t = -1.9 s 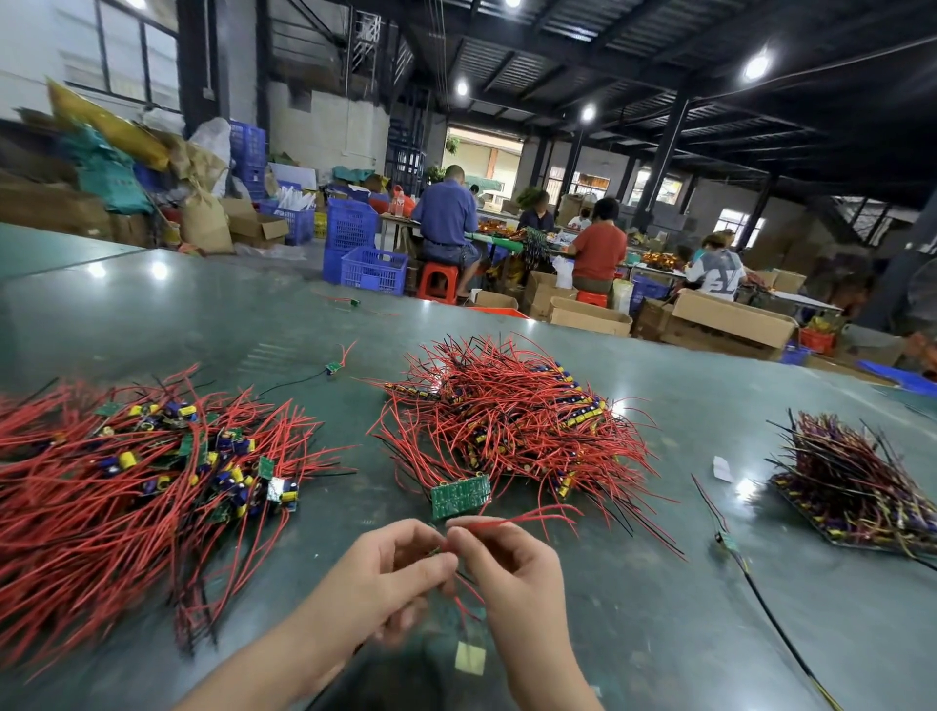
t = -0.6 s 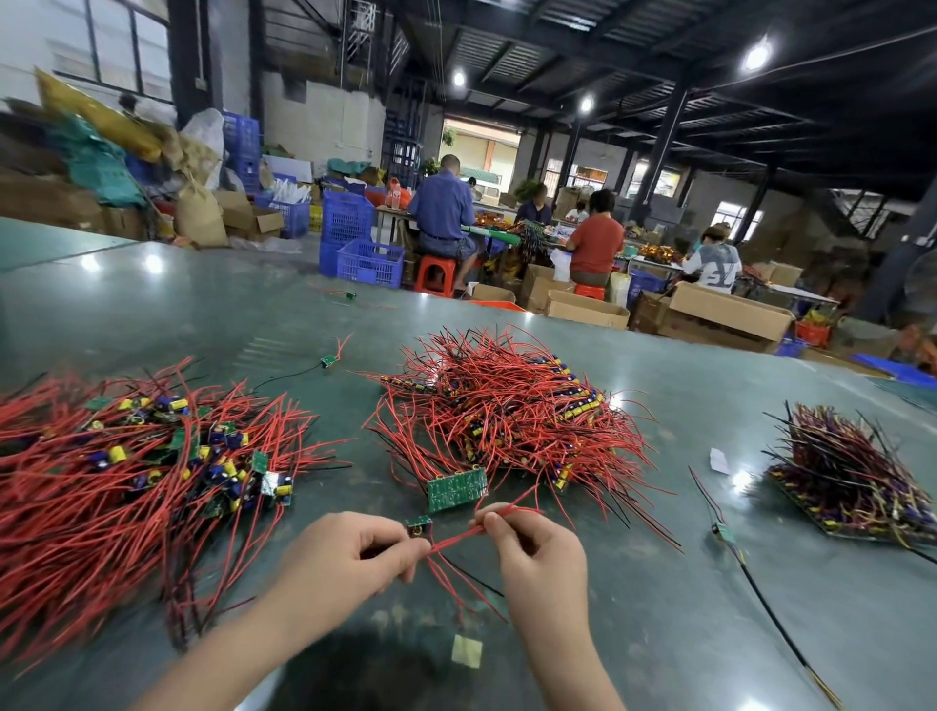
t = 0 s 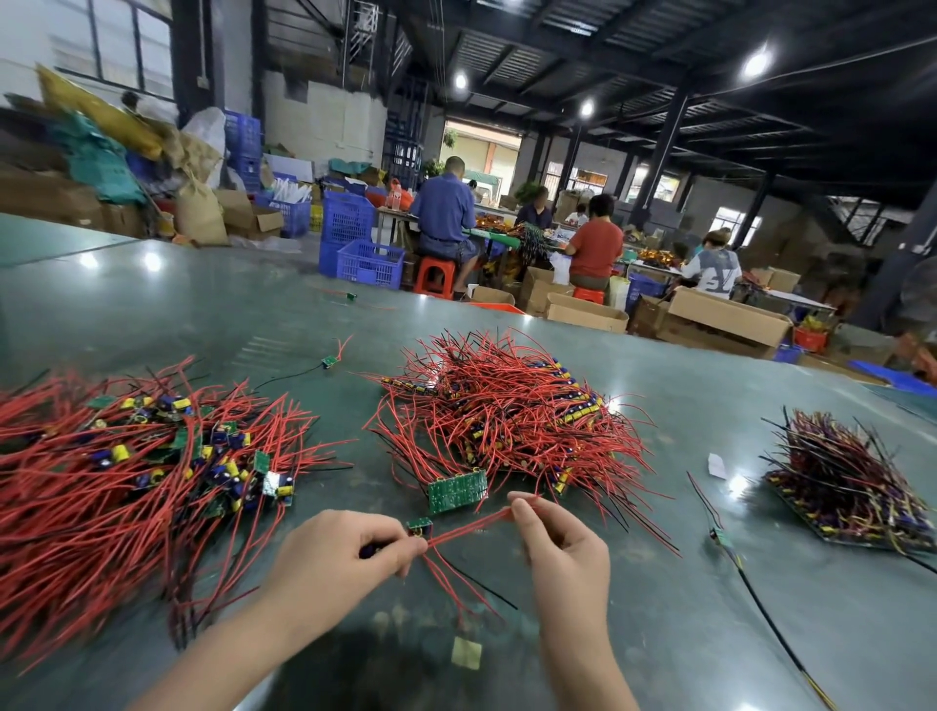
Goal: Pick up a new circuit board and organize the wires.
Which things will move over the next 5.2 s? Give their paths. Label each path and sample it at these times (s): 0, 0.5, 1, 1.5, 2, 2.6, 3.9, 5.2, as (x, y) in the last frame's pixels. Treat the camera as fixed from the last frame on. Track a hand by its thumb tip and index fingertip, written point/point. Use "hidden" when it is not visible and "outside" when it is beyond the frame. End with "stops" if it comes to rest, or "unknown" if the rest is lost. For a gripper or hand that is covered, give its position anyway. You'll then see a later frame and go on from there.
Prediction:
small circuit module with red wires: (406, 547) (396, 539) (389, 533) hidden hidden hidden hidden hidden
small circuit module with red wires: (419, 526) (419, 526) (419, 526) (419, 526) (419, 526) (412, 533) (454, 565) (432, 591)
left hand: (429, 537)/(410, 566) (418, 529)/(397, 560) (414, 522)/(389, 546) (289, 478)/(276, 409) (413, 549)/(422, 484) (406, 542)/(422, 532) (456, 621)/(472, 595) (448, 559)/(440, 621)
right hand: (513, 503)/(502, 502) (513, 503)/(506, 496) (517, 506)/(506, 502) (455, 551)/(455, 544) (463, 557)/(471, 554) (564, 475)/(512, 461) (454, 535)/(448, 531) (526, 502)/(525, 500)

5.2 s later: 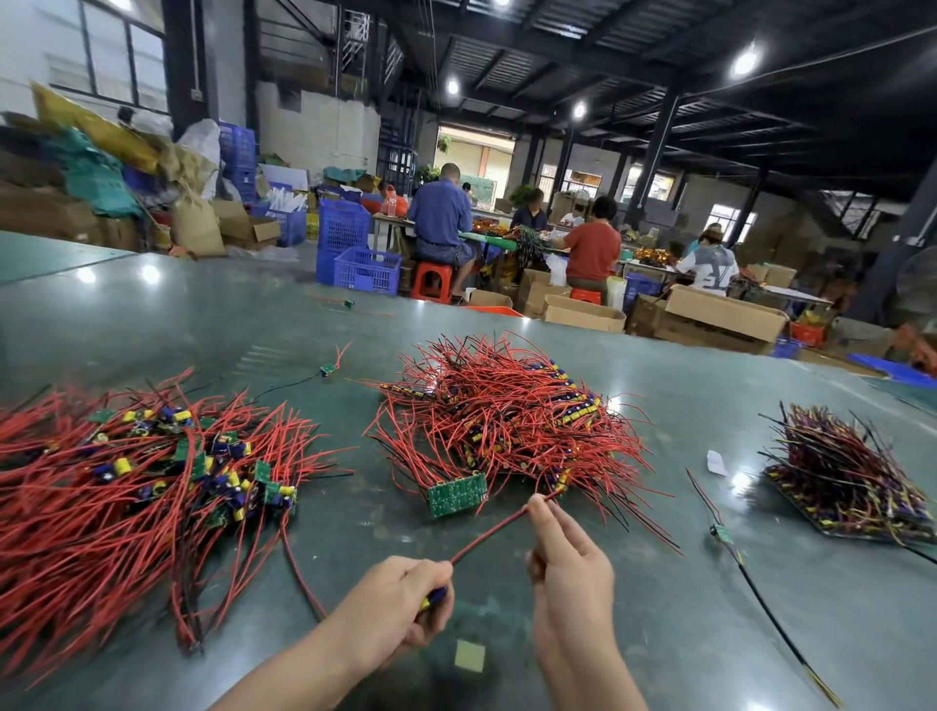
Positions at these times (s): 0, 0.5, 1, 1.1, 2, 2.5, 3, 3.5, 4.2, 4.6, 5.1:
small circuit module with red wires: (433, 595) (440, 616) (392, 502) (390, 491) (442, 541) (447, 553) (430, 545) (423, 551) (421, 556) (265, 428) hidden
left hand: (449, 563)/(442, 625) (471, 590)/(449, 652) (392, 501)/(421, 484) (393, 504)/(409, 469) (447, 555)/(440, 545) (451, 559)/(461, 563) (440, 544)/(449, 557) (442, 547)/(448, 565) (439, 548)/(443, 573) (278, 449)/(251, 405) (448, 501)/(424, 493)
right hand: (525, 504)/(525, 502) (557, 500)/(561, 498) (541, 502)/(522, 491) (523, 496)/(488, 511) (441, 534)/(430, 523) (445, 538)/(440, 536) (454, 525)/(441, 539) (518, 504)/(514, 510) (555, 494)/(549, 497) (561, 503)/(550, 492) (540, 516)/(527, 502)

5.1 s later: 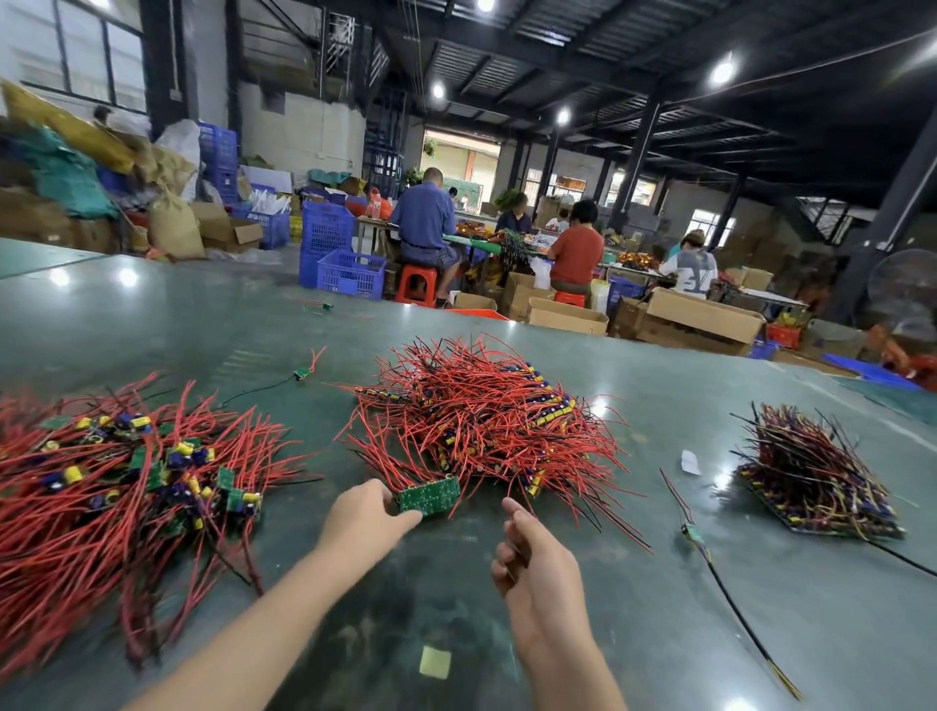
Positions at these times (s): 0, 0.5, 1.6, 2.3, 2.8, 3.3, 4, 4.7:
green circuit board panel with red wires: (427, 497) (434, 496) hidden hidden hidden hidden (388, 554) (395, 550)
left hand: (418, 505)/(395, 497) (425, 503)/(413, 458) unknown
right hand: (508, 518)/(495, 504) (488, 526)/(473, 511) unknown

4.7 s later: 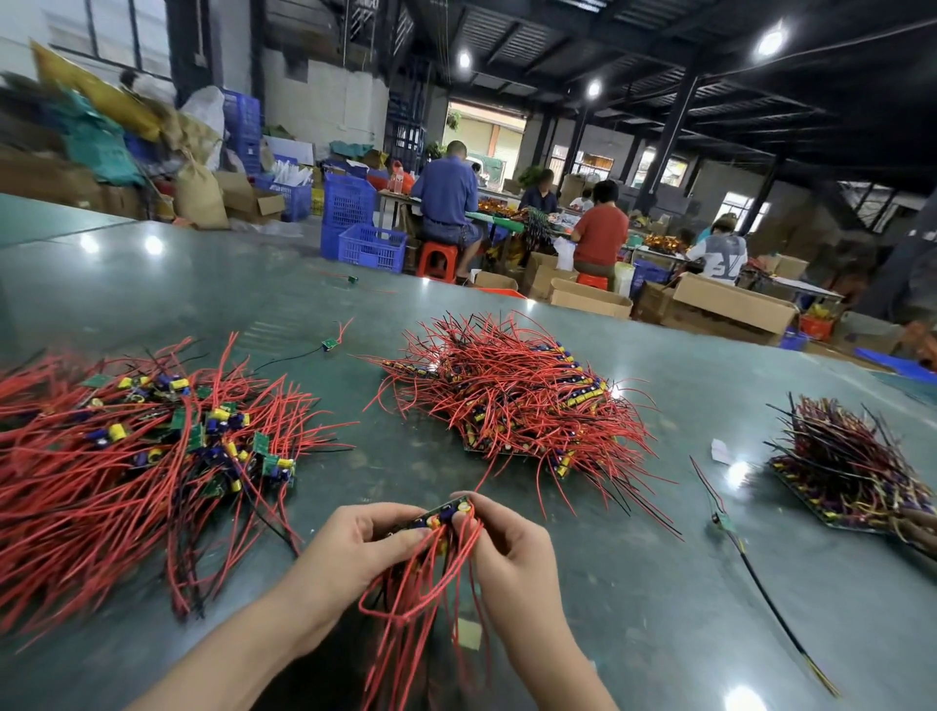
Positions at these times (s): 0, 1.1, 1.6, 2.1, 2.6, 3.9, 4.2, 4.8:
green circuit board panel with red wires: (433, 522) (447, 498) (439, 508) (438, 521) (435, 533) (467, 571) stops
left hand: (430, 537)/(446, 526) (427, 525)/(444, 511) (420, 536)/(429, 515) (415, 534)/(429, 528) (414, 545)/(426, 537) (423, 553)/(435, 492) (435, 546)/(431, 510) (446, 547)/(434, 512)
right hand: (454, 518)/(437, 524) (466, 504)/(462, 480) (465, 507)/(451, 511) (464, 521)/(449, 525) (459, 526)/(442, 532) (446, 525)/(454, 478) (438, 530)/(437, 511) (440, 538)/(439, 511)

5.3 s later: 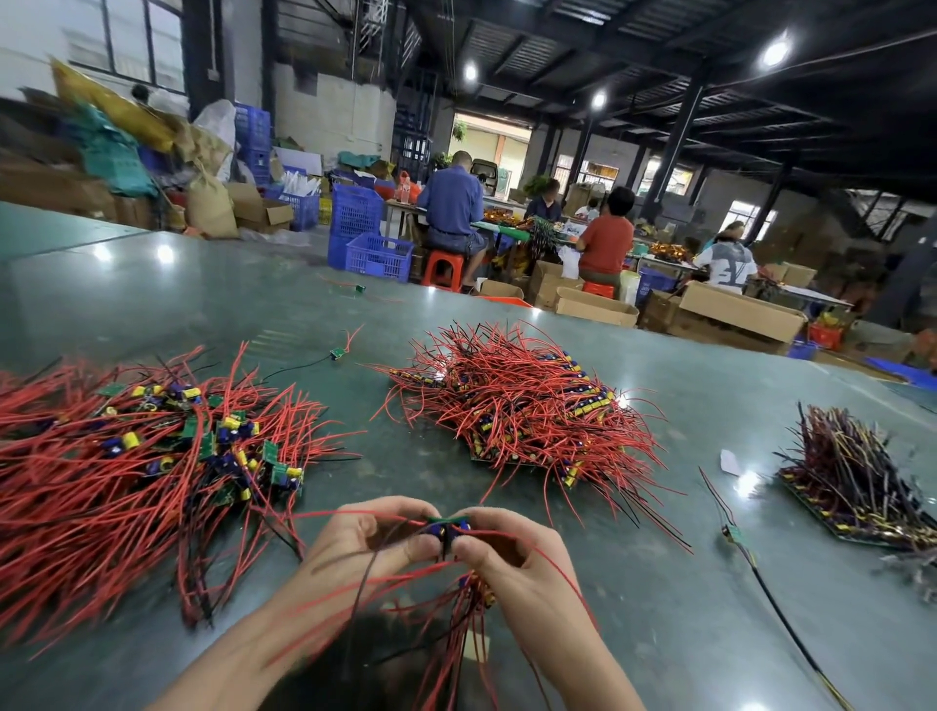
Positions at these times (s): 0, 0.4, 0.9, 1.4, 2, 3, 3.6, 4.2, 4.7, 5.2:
small circuit module with red and black wires: (458, 528) (504, 509) (475, 513) (450, 525) (445, 547) (477, 538) (431, 539) (394, 525) (395, 532) (403, 552)
small circuit module with red and black wires: (435, 532) (396, 514) (410, 577) stops
left hand: (442, 552)/(440, 530) (410, 527)/(396, 495) (424, 500)/(421, 478) (444, 553)/(450, 531) (450, 587)/(470, 554) (454, 544)/(483, 544) (461, 542)/(461, 551) (436, 525)/(409, 528) (449, 522)/(455, 529) (440, 541)/(416, 578)
right hand: (449, 546)/(441, 536) (490, 513)/(484, 476) (467, 524)/(470, 504) (452, 538)/(438, 490) (452, 535)/(453, 531) (502, 506)/(493, 527) (480, 514)/(489, 524) (514, 493)/(513, 496) (524, 494)/(507, 509) (457, 536)/(468, 508)

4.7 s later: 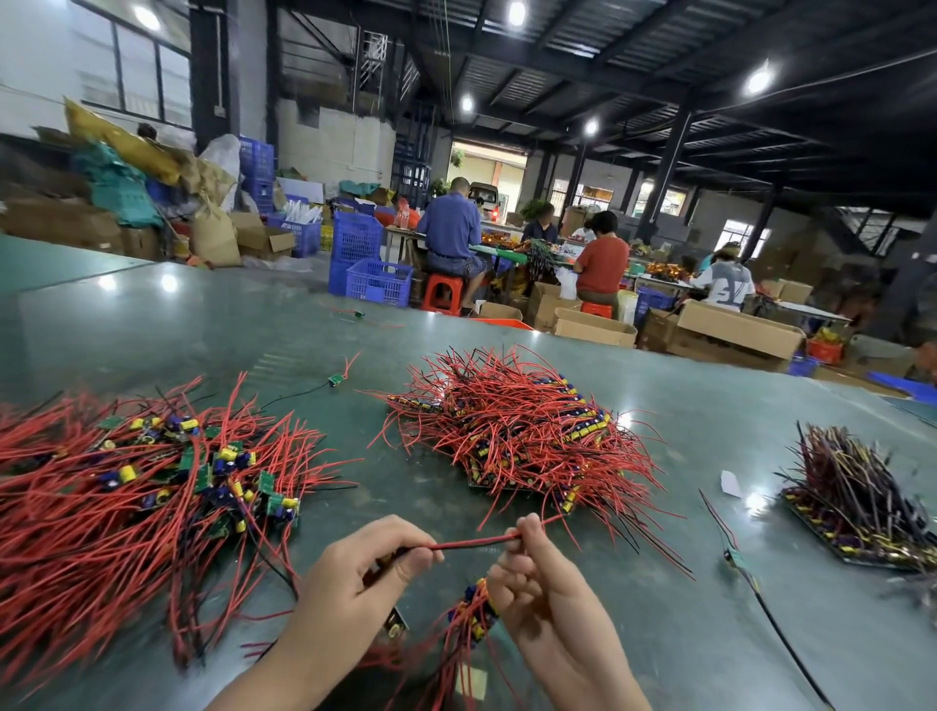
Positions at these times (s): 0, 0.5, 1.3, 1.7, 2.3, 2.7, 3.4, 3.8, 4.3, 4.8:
small circuit module with red and black wires: (387, 564) (394, 586) (385, 575) (385, 575) (419, 541) (454, 576) (452, 580) (459, 582) (413, 567) (372, 557)
left hand: (441, 553)/(447, 560) (432, 573)/(408, 612) (432, 570)/(434, 555) (424, 565)/(438, 575) (422, 540)/(419, 528) (426, 562)/(448, 564) (453, 577)/(469, 560) (459, 588)/(473, 591) (449, 561)/(435, 580) (420, 552)/(403, 574)
right hand: (517, 523)/(500, 539) (449, 568)/(459, 539) (498, 540)/(483, 541) (531, 518)/(507, 509) (457, 538)/(428, 528) (456, 559)/(460, 510) (451, 558)/(445, 550) (463, 555)/(458, 562) (462, 543)/(458, 550) (499, 528)/(487, 534)

